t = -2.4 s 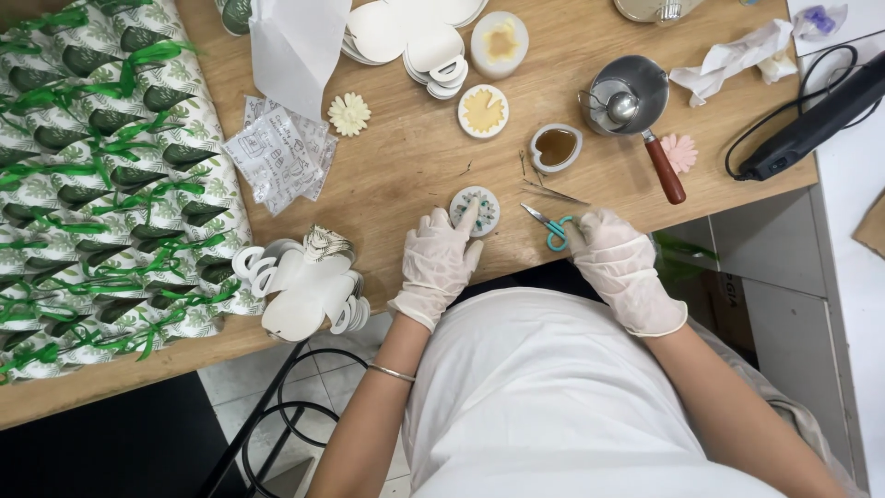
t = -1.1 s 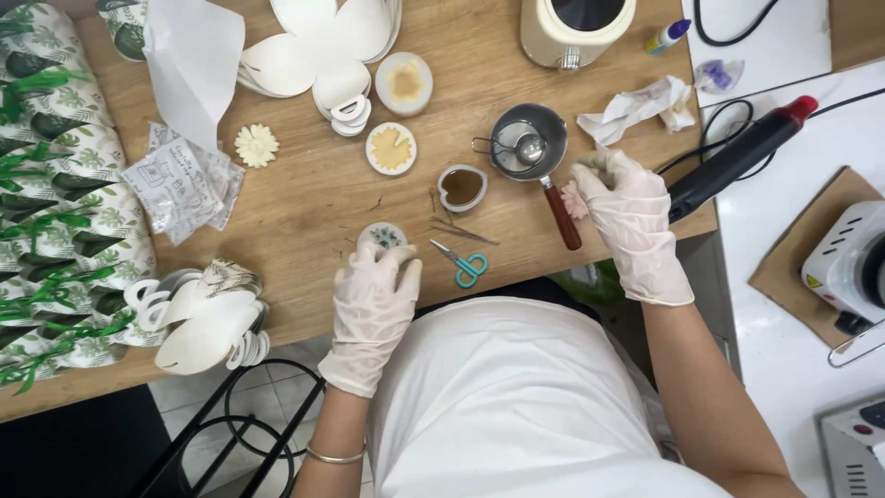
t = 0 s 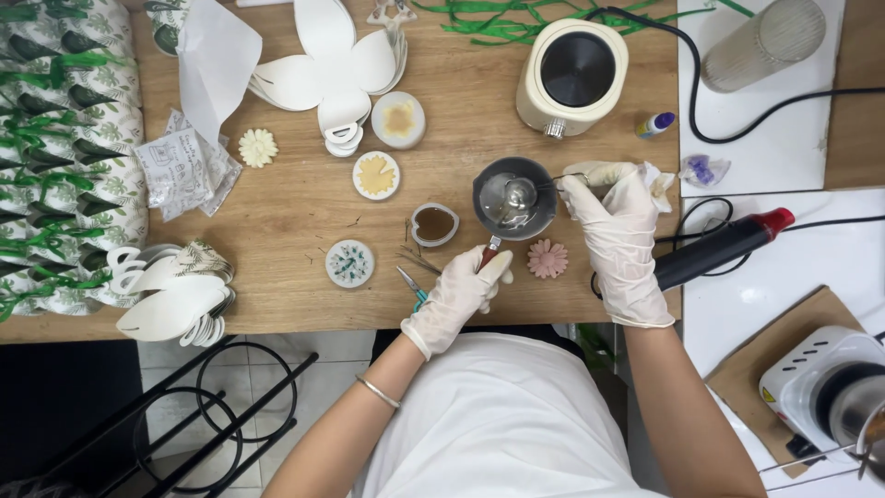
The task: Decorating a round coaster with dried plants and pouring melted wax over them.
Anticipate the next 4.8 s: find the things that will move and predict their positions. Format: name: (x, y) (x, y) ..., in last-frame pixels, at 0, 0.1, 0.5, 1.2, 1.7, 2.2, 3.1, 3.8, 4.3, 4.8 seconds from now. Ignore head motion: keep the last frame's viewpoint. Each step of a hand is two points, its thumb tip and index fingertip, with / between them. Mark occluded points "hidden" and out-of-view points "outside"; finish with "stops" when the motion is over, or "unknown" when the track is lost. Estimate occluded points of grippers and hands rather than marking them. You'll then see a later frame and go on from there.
small steel pot with wooden handle: (513, 201) (504, 204) (424, 201) (316, 231) (294, 233) (244, 235) (257, 237) (290, 232) stops
metal spoon with wire handle: (534, 188) (522, 188) (451, 185) (341, 225) (328, 231) (342, 232) (300, 246) (297, 235) (301, 234) (309, 236)
left hand: (506, 252)/(504, 279) (499, 261)/(497, 286) (429, 264)/(427, 282) (323, 287)/(321, 288) (308, 283)/(302, 295) (267, 282)/(266, 295) (277, 284)/(275, 298) (303, 284)/(294, 291) stops
right hand: (566, 184)/(583, 182) (562, 182)/(580, 183) (505, 169)/(520, 165) (380, 194)/(393, 193) (366, 193)/(385, 199) (368, 200)/(381, 201) (316, 264)/(312, 254) (324, 210)/(339, 210) (332, 203)/(347, 206) (344, 201)/(359, 202)

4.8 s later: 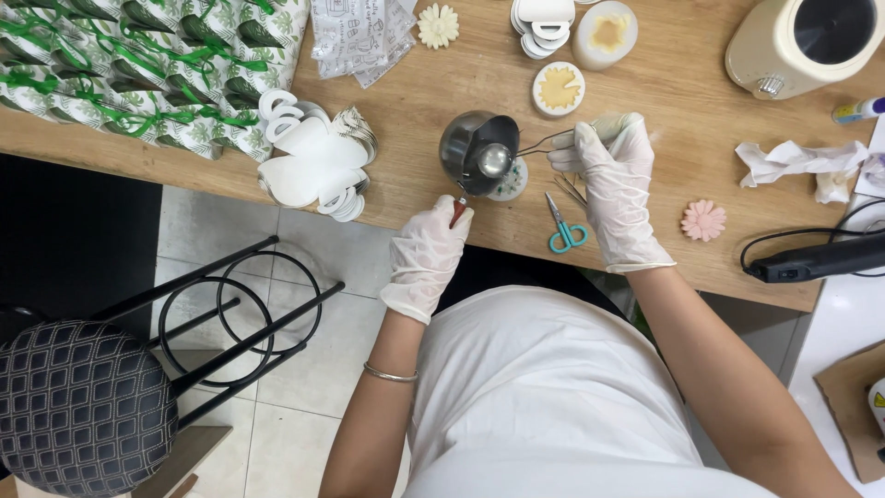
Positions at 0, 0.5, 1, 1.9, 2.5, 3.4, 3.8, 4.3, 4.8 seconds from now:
small steel pot with wooden handle: (478, 152) (446, 143) (450, 144) (479, 142) (492, 146) (452, 143) (452, 145) (463, 143) (488, 143)
metal spoon with wire handle: (513, 155) (523, 170) (516, 165) (516, 139) (515, 149) (530, 178) (529, 177) (527, 150) (521, 141)
left hand: (470, 210)/(452, 216) (446, 200)/(428, 209) (448, 202)/(430, 211) (469, 203)/(450, 206) (478, 207)/(459, 209) (451, 200)/(435, 208) (450, 202)/(434, 210) (459, 204)/(442, 208) (475, 207)/(458, 205)
right hand: (581, 124)/(592, 130) (576, 140)/(585, 147) (547, 137)/(564, 144) (554, 135)/(567, 142) (575, 129)/(583, 139) (595, 148)/(596, 158) (602, 150)/(593, 153) (615, 128)/(611, 134) (558, 134)/(565, 149)

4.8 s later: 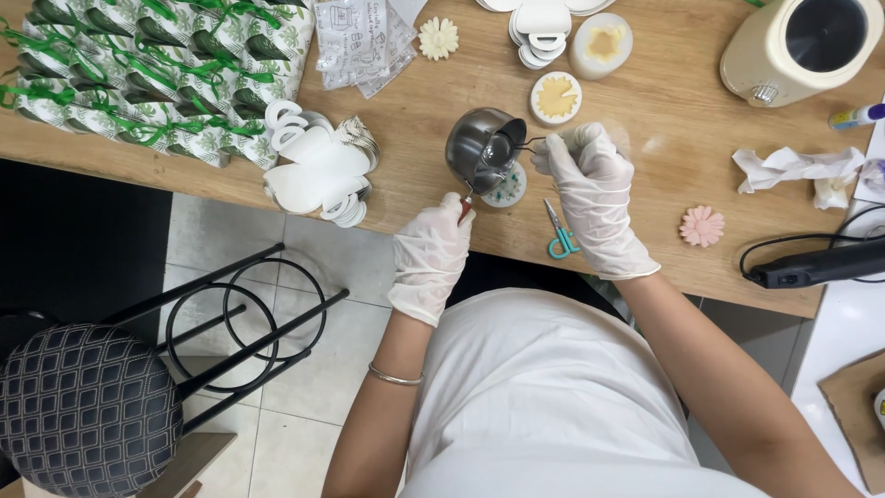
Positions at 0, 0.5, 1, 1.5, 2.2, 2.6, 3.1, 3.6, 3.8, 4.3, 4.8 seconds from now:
small steel pot with wooden handle: (484, 149) (490, 154) (473, 150) (450, 148) (456, 149) (471, 147) (483, 141) (489, 140) (492, 151) (495, 159) (508, 166)
metal spoon with wire handle: (514, 147) (523, 156) (520, 160) (529, 173) (530, 167) (504, 148) (518, 135) (530, 137) (535, 153) (535, 169) (546, 184)
left hand: (472, 211)/(456, 210) (476, 215)/(462, 215) (465, 209)/(448, 210) (447, 206)/(430, 209) (451, 209)/(435, 210) (460, 210)/(445, 208) (465, 207)/(450, 204) (463, 205)/(449, 201) (463, 210)/(451, 211) (460, 212)/(455, 210) (463, 214)/(465, 205)
right hand: (550, 139)/(558, 153) (559, 141)/(565, 152) (591, 142)/(596, 151) (575, 167)/(576, 174) (552, 202)/(551, 187) (567, 143)/(570, 147) (551, 137)/(557, 139) (543, 152)/(552, 142) (540, 168)/(549, 157) (540, 187)/(551, 181) (551, 209)/(559, 195)

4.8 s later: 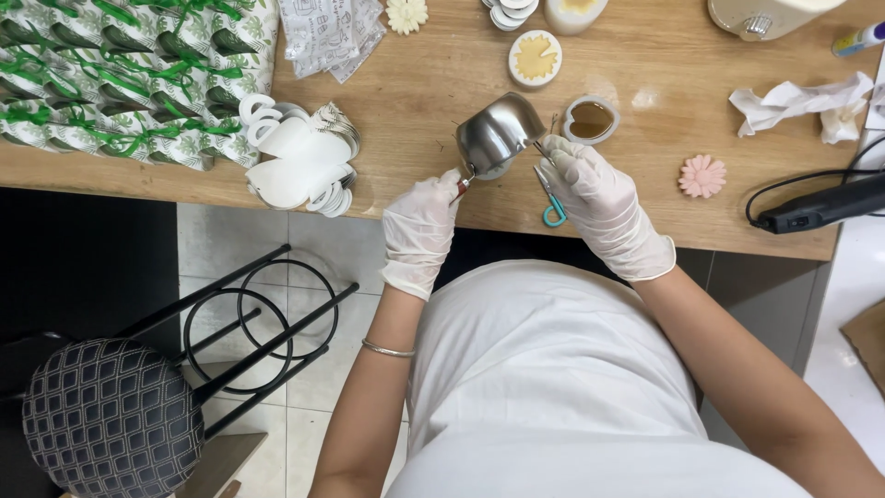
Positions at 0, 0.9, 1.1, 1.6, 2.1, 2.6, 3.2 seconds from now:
small steel pot with wooden handle: (499, 134) (495, 132) (494, 130) (488, 132) (479, 142) (467, 140) (478, 135)
metal spoon with wire handle: (539, 149) (544, 164) (543, 162) (528, 162) (518, 167) (520, 161) (515, 168)
left hand: (456, 190)/(458, 181) (440, 194)/(443, 179) (436, 194)/(440, 179) (440, 187)/(438, 179) (443, 198)/(439, 186) (443, 205)/(432, 190) (446, 193)/(439, 187)
right hand: (547, 175)/(554, 160) (547, 179)/(563, 178) (546, 185)/(557, 177) (535, 178)/(545, 170) (529, 189)/(534, 177) (538, 191)/(542, 177) (541, 197)/(541, 183)

